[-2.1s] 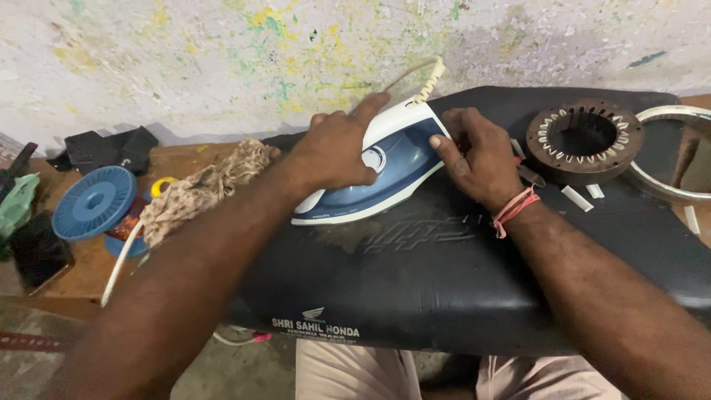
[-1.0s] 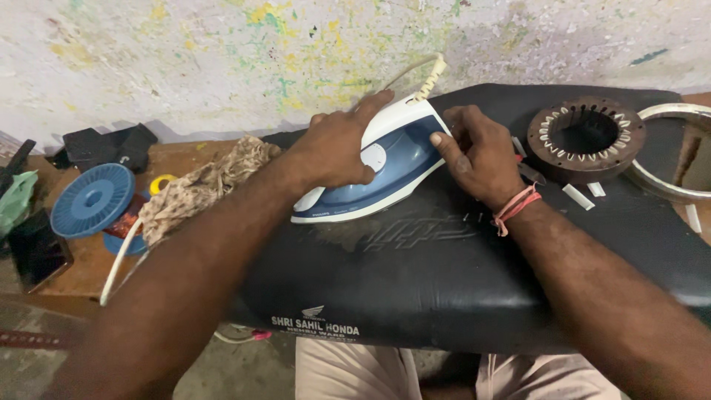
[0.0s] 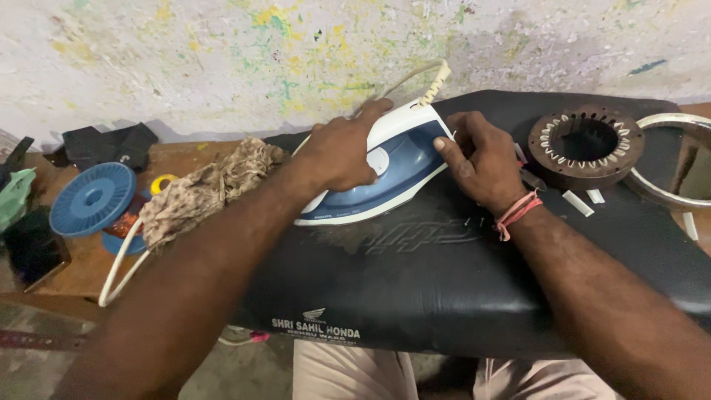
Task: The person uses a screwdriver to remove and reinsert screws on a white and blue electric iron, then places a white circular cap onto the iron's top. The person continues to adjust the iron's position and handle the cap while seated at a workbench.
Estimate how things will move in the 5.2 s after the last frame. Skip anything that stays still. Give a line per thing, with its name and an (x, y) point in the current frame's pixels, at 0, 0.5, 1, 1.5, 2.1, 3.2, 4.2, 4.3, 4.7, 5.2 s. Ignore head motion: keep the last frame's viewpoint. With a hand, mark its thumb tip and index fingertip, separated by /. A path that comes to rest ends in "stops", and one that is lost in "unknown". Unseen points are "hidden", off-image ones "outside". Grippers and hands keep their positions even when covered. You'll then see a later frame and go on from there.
white and blue electric iron: (389, 167) (389, 166) (391, 167) (391, 165) (399, 166) (380, 156) (370, 151) (372, 150) (376, 147) (377, 145)
left hand: (374, 178)/(384, 101) (381, 178)/(375, 105) (383, 177)/(373, 108) (383, 162)/(385, 119) (398, 136)/(414, 116) (368, 181)/(339, 124) (395, 195)/(353, 118) (397, 192)/(352, 121) (369, 185)/(361, 151) (400, 211)/(374, 142)
right hand: (438, 141)/(451, 127) (444, 133)/(456, 120) (447, 130)/(461, 118) (463, 116)/(473, 107) (476, 108)/(475, 106) (422, 209)/(413, 152) (390, 221)/(404, 127) (385, 218)/(408, 125) (391, 211)/(426, 127) (400, 214)/(425, 132)

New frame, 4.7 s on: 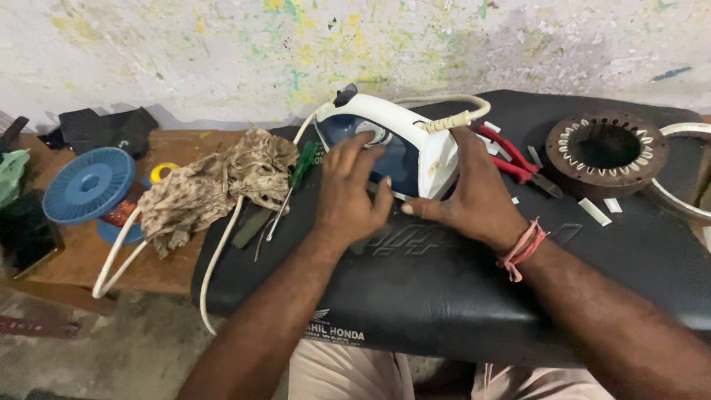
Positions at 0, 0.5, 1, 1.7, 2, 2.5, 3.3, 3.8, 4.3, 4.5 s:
left hand: (384, 184)/(379, 148) (415, 212)/(391, 138) (405, 207)/(391, 140) (430, 181)/(406, 138) (431, 181)/(404, 145) (420, 193)/(388, 143) (395, 199)/(371, 216) (386, 197)/(368, 210) (392, 198)/(368, 205) (398, 201)/(370, 213)
right hand: (407, 213)/(449, 126) (416, 216)/(447, 131) (416, 222)/(441, 127) (417, 218)/(442, 135) (416, 218)/(442, 132) (427, 212)/(427, 126) (426, 221)/(428, 152) (429, 216)/(425, 138) stops

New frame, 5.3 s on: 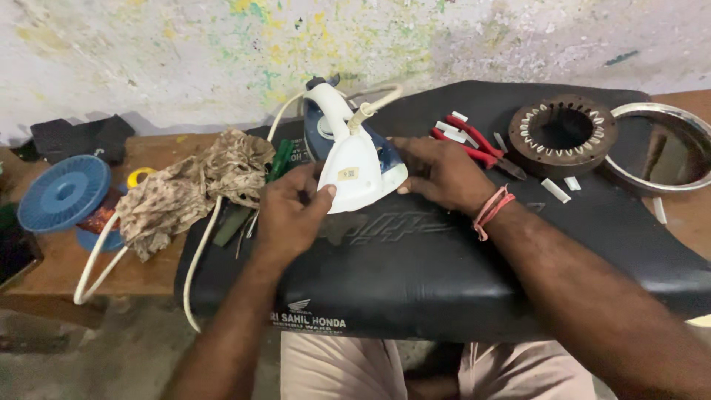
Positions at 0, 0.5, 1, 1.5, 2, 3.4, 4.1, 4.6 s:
left hand: (332, 190)/(322, 200) (321, 192)/(298, 199) (325, 182)/(310, 194) (326, 188)/(308, 197) (323, 188)/(305, 198) (319, 192)/(298, 197) stops
right hand: (401, 191)/(391, 140) (401, 192)/(389, 140) (428, 165)/(428, 135) (464, 215)/(468, 206) (492, 186)/(498, 182) (393, 184)/(394, 180) (396, 190)/(394, 181) (387, 185)/(384, 175)

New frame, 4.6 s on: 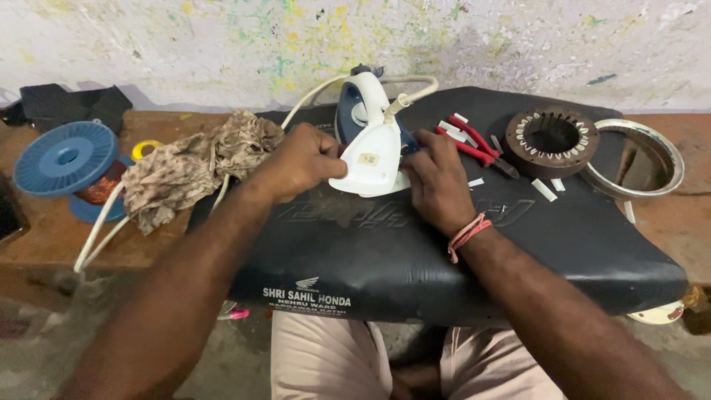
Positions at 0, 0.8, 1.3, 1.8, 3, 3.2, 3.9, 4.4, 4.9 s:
right hand: (404, 169)/(404, 158) (408, 170)/(406, 159) (410, 171)/(404, 161) (420, 169)/(404, 161) (407, 170)/(406, 160) (409, 171)/(404, 161) (407, 187)/(399, 162) stops

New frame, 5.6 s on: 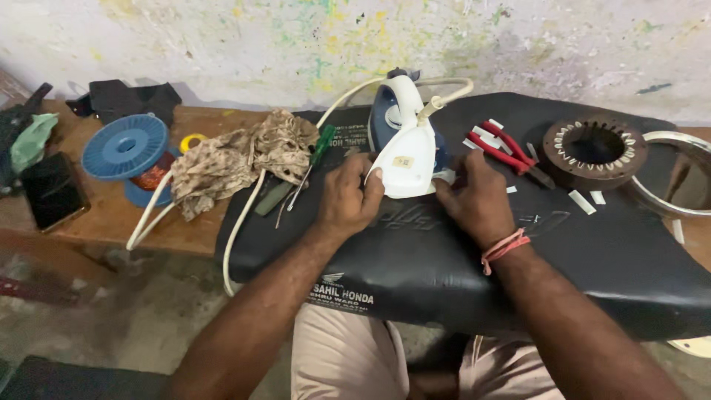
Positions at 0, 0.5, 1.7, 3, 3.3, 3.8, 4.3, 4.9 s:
green-handled screwdriver: (311, 166) (311, 166) (532, 133) (554, 139) (504, 138) (491, 130) (489, 128) (480, 123)
right hand: (435, 183)/(457, 164) (319, 200)/(318, 178) (579, 83)/(585, 62) (570, 146)/(576, 112) (499, 142)/(512, 110) (498, 137)/(510, 108) (492, 129)/(508, 99) (486, 129)/(490, 99)

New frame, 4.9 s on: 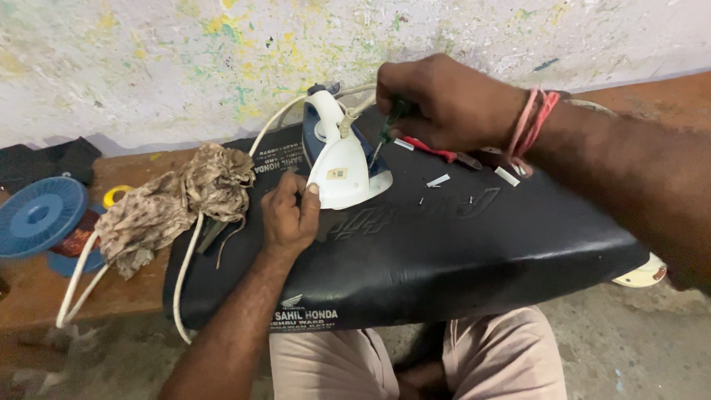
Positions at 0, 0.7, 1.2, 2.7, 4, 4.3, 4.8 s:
right hand: (394, 134)/(390, 106) (396, 128)/(394, 102) (408, 136)/(403, 115) (389, 121)/(366, 99) (378, 95)/(373, 63) (370, 110)/(370, 72) (383, 101)/(386, 75)

